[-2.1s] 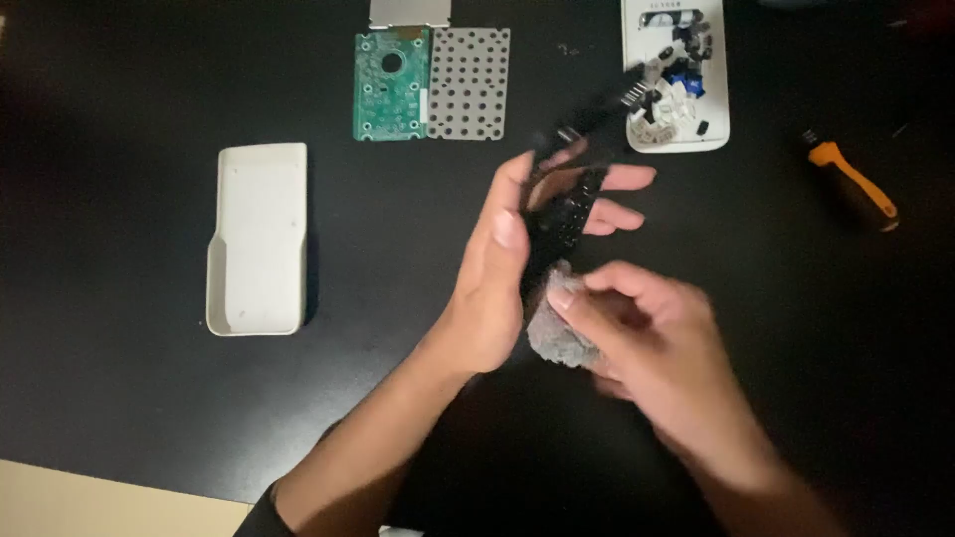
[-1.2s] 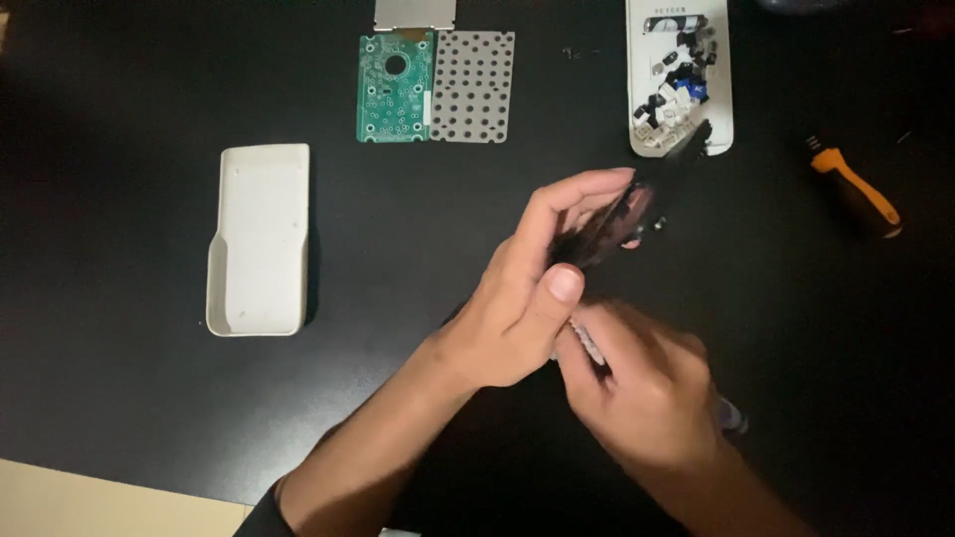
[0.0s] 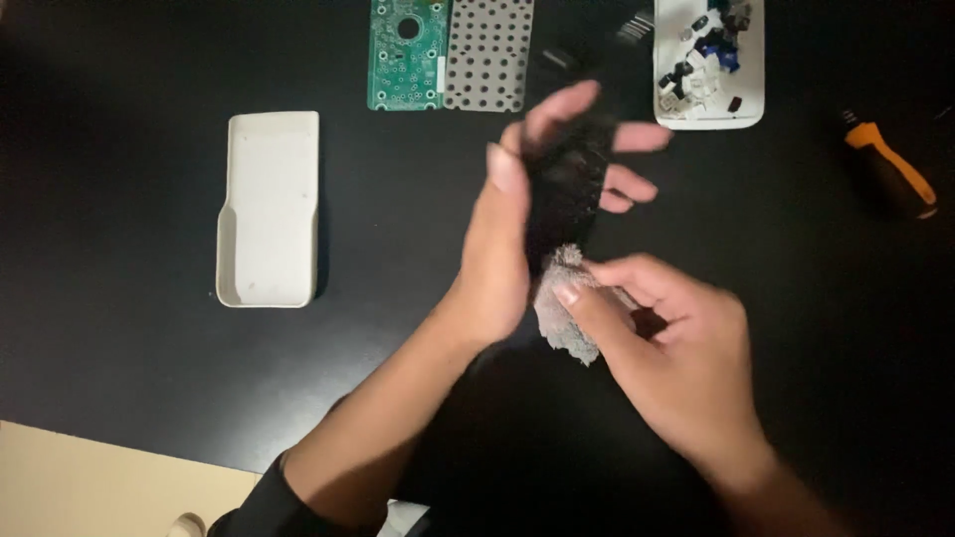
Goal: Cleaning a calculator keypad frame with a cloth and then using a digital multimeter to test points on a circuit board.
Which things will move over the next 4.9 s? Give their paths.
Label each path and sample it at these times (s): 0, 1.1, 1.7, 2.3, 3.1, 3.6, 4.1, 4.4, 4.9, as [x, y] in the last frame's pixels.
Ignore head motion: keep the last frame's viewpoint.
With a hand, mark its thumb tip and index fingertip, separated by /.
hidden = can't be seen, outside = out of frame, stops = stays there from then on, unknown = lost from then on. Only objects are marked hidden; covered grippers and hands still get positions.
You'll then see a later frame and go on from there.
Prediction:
black calculator keypad frame: [571, 161] [645, 183] [577, 152] [646, 182] [550, 158] [604, 168] [639, 177] [632, 162] [595, 171]
grey cleaning cloth: [567, 310] [578, 334] [569, 322] [565, 355] [561, 328] [580, 315] [583, 323] [574, 332] [585, 313]
left hand: [499, 153]/[603, 96] [594, 241]/[649, 149] [526, 172]/[604, 108] [585, 238]/[651, 150] [479, 146]/[592, 94] [543, 187]/[638, 129] [579, 225]/[658, 163] [566, 206]/[650, 152] [526, 171]/[640, 121]
right hand: [568, 292]/[565, 280] [569, 310]/[568, 322] [553, 306]/[560, 301] [554, 309]/[546, 305] [552, 319]/[558, 316] [570, 303]/[580, 298] [572, 302]/[577, 302] [571, 303]/[566, 310] [577, 294]/[576, 293]

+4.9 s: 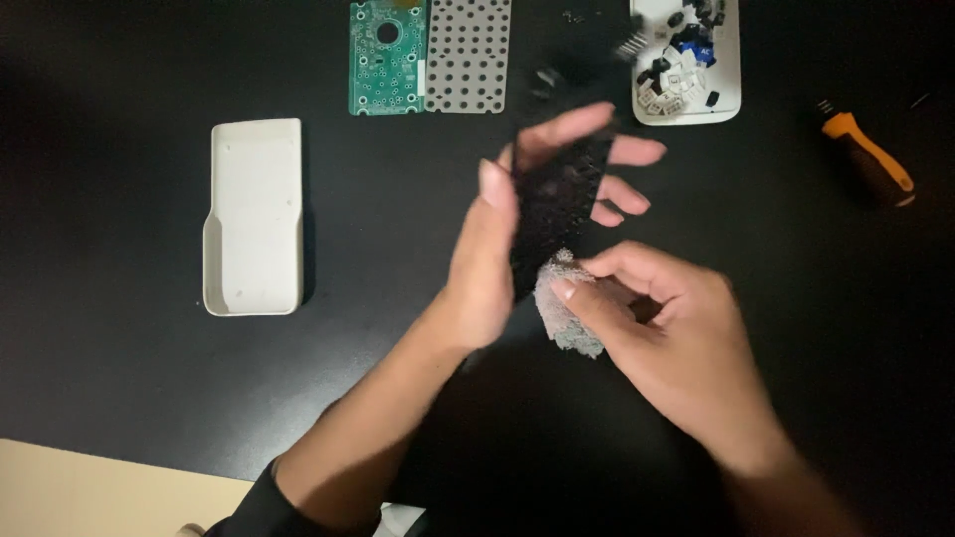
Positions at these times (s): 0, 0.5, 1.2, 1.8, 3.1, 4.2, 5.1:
black calculator keypad frame: [564, 167] [619, 183] [501, 145] [505, 150] [555, 152] [544, 158] [625, 217]
grey cleaning cloth: [567, 309] [584, 305] [594, 288] [600, 293] [620, 298] stops
blue-handled screwdriver: hidden [744, 393] hidden hidden [668, 386] hidden hidden
left hand: [492, 169]/[609, 116] [561, 225]/[637, 161] [420, 144]/[548, 74] [422, 151]/[553, 78] [603, 260]/[580, 104] [583, 257]/[578, 80] [596, 304]/[636, 132]
right hand: [559, 290]/[558, 290] [569, 282]/[572, 283] [591, 272]/[580, 246] [595, 269]/[574, 247] [622, 263]/[580, 260] [575, 311]/[588, 255] [581, 288]/[617, 323]

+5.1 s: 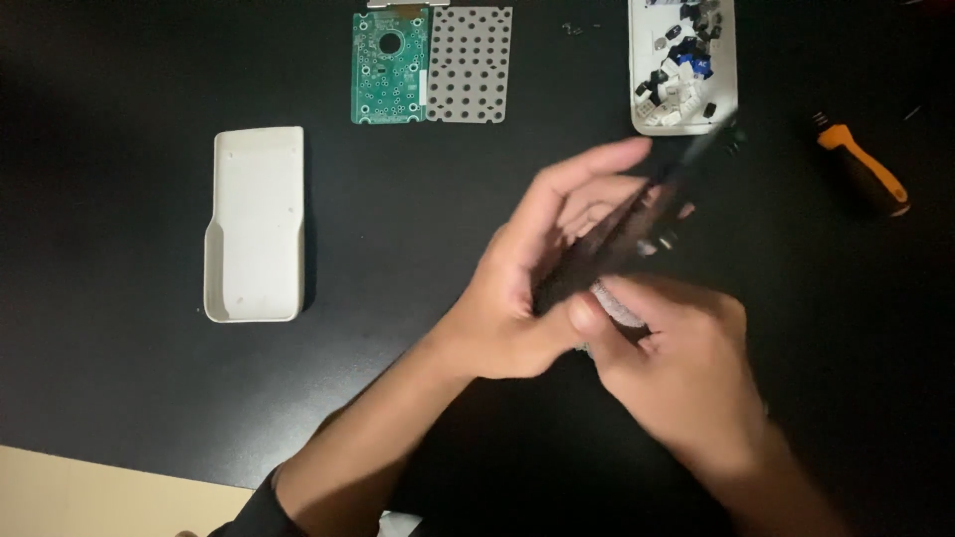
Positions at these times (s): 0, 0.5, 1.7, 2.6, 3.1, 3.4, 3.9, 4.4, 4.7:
black calculator keypad frame: [627, 231] [627, 276] [500, 173] [606, 257] [468, 134] [523, 203] [537, 240] stops
grey cleaning cloth: [615, 310] [622, 343] [599, 299] [602, 309] [592, 294] [621, 290] [628, 272] [610, 236] [605, 222]
blue-handled screwdriver: hidden [661, 419] [668, 388] [650, 400] hidden hidden hidden hidden hidden
left hand: [599, 318]/[637, 147] [559, 388]/[640, 172] [415, 208]/[552, 91] [532, 342]/[636, 157] [419, 112]/[487, 73] [495, 150]/[510, 147] [573, 217]/[578, 169] [558, 202]/[567, 190] [551, 193]/[566, 162]
right hand: [582, 299]/[617, 333] [594, 296]/[611, 315] [595, 274]/[573, 276] [588, 280]/[609, 309] [580, 281]/[573, 257] [597, 284]/[606, 232] [571, 291]/[621, 213] [604, 272]/[626, 221] [639, 256]/[649, 237]

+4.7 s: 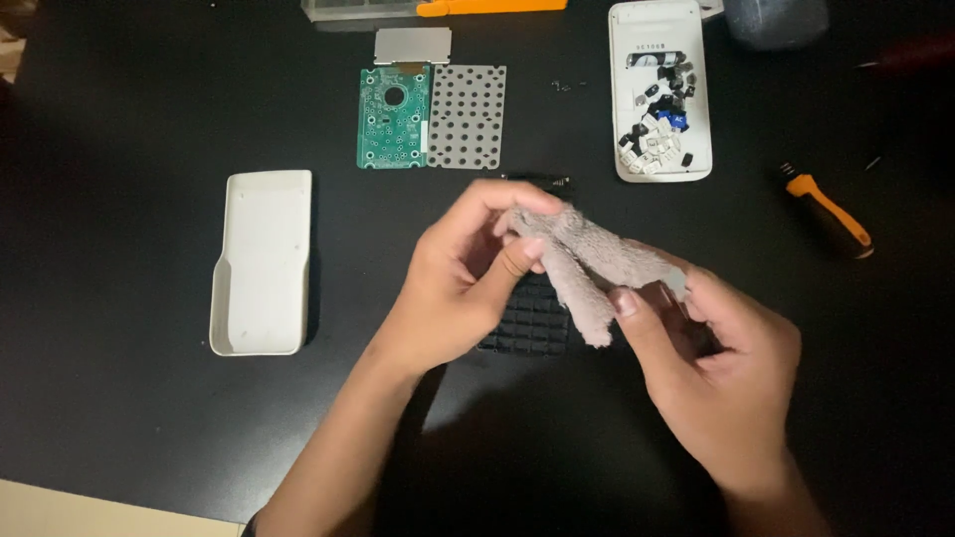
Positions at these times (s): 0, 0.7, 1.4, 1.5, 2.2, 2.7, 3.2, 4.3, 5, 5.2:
grey cleaning cloth: [591, 265] [592, 249] [641, 275] [644, 280] [606, 271] [612, 278] [560, 229] [584, 325] [604, 319] [604, 317]
blue-handled screwdriver: hidden [666, 308] [708, 308] [707, 307] [720, 321] [749, 309] [720, 304] [741, 328] [759, 317] [786, 316]
left hand: [541, 240]/[554, 212] [538, 226]/[558, 197] [569, 246]/[594, 238] [577, 253]/[597, 247] [497, 201]/[584, 210] [570, 241]/[570, 209] [546, 223]/[535, 204] [600, 288]/[614, 281] [563, 257]/[571, 243] [541, 258]/[563, 251]
right hand: [624, 296]/[632, 278] [635, 294]/[615, 300] [650, 287]/[662, 266] [646, 288]/[658, 264] [668, 287]/[666, 260] [717, 246]/[710, 290] [715, 260]/[672, 216] [634, 312]/[662, 304] [646, 315]/[665, 288] [685, 318]/[681, 294]

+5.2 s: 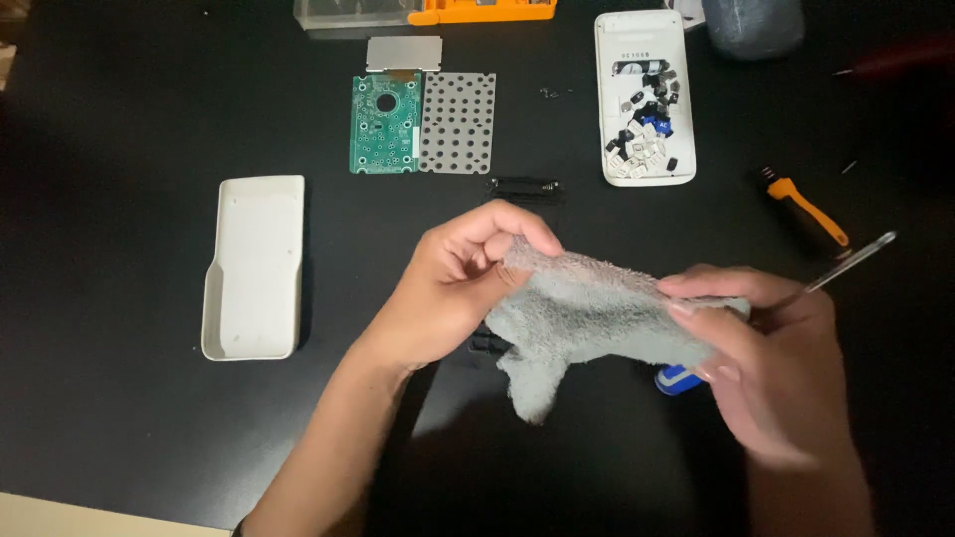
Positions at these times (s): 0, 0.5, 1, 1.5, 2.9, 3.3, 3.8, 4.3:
grey cleaning cloth: [594, 316] [598, 303] [588, 299] [578, 306] [635, 302] [591, 312] [591, 304] [594, 297]
blue-handled screwdriver: [768, 313] [763, 312] [752, 317] [721, 332] [766, 308] [775, 311] [754, 315] [751, 310]
left hand: [532, 259]/[553, 252] [565, 271]/[538, 262] [571, 260]/[553, 244] [578, 265]/[571, 242] [576, 271]/[591, 262] [538, 257]/[568, 246] [555, 271]/[553, 230] [547, 265]/[551, 222]
right hand: [672, 317]/[668, 294] [653, 302]/[654, 264] [660, 293]/[670, 291] [630, 322]/[609, 270] [685, 270]/[669, 256] [683, 277]/[668, 242] [685, 272]/[667, 246] [672, 281]/[676, 261]

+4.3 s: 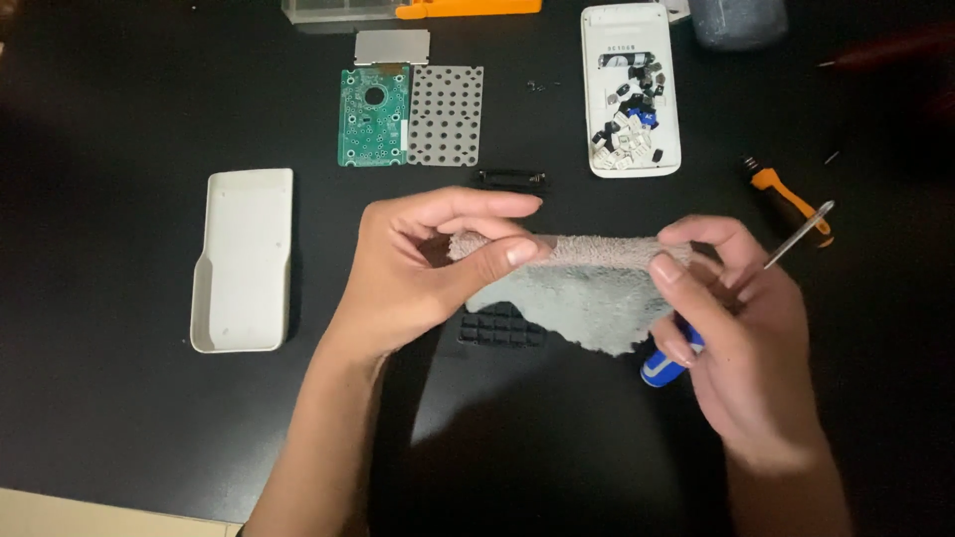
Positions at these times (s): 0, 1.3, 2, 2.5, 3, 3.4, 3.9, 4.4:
grey cleaning cloth: [579, 283] [582, 289] [600, 326] [590, 324] [592, 344] [593, 335] [608, 339] [626, 296]
blue-handled screwdriver: [733, 295] [646, 315] [690, 308] [673, 318] [696, 340] [709, 325] [714, 350] [731, 320]
left hand: [531, 251]/[535, 209] [569, 264]/[587, 247] [599, 328]/[627, 303] [609, 325]/[629, 286] [620, 360]/[647, 331] [631, 379]/[635, 291] [624, 373]/[639, 334] [618, 295]/[625, 247]
right hand: [656, 268]/[660, 249] [669, 322]/[628, 264] [694, 324]/[644, 296] [686, 339]/[658, 259] [667, 365]/[630, 336] [660, 344]/[645, 333] [655, 398]/[660, 345] [676, 321]/[644, 304]

